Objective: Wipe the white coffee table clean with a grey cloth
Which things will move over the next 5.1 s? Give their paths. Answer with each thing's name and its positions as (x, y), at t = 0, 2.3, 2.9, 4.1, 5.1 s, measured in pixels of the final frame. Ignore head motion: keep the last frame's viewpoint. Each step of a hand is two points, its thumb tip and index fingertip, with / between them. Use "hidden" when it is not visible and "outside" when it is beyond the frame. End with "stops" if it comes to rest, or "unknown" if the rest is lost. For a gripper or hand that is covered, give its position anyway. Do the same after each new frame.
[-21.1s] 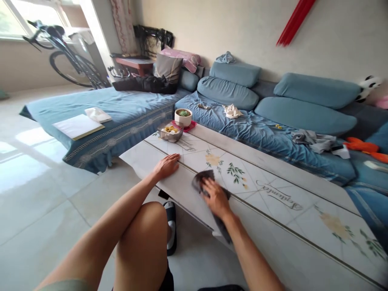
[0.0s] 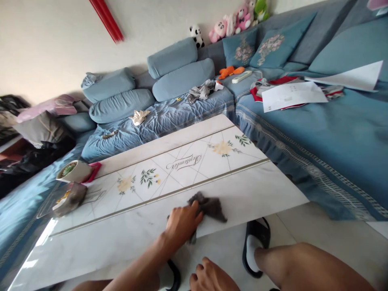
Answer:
grey cloth: (203, 210) (236, 177) (240, 177) (152, 222) (192, 229)
left hand: (200, 212)/(196, 210) (235, 179)/(227, 180) (239, 180)/(232, 182) (149, 226)/(154, 212) (200, 237)/(210, 234)

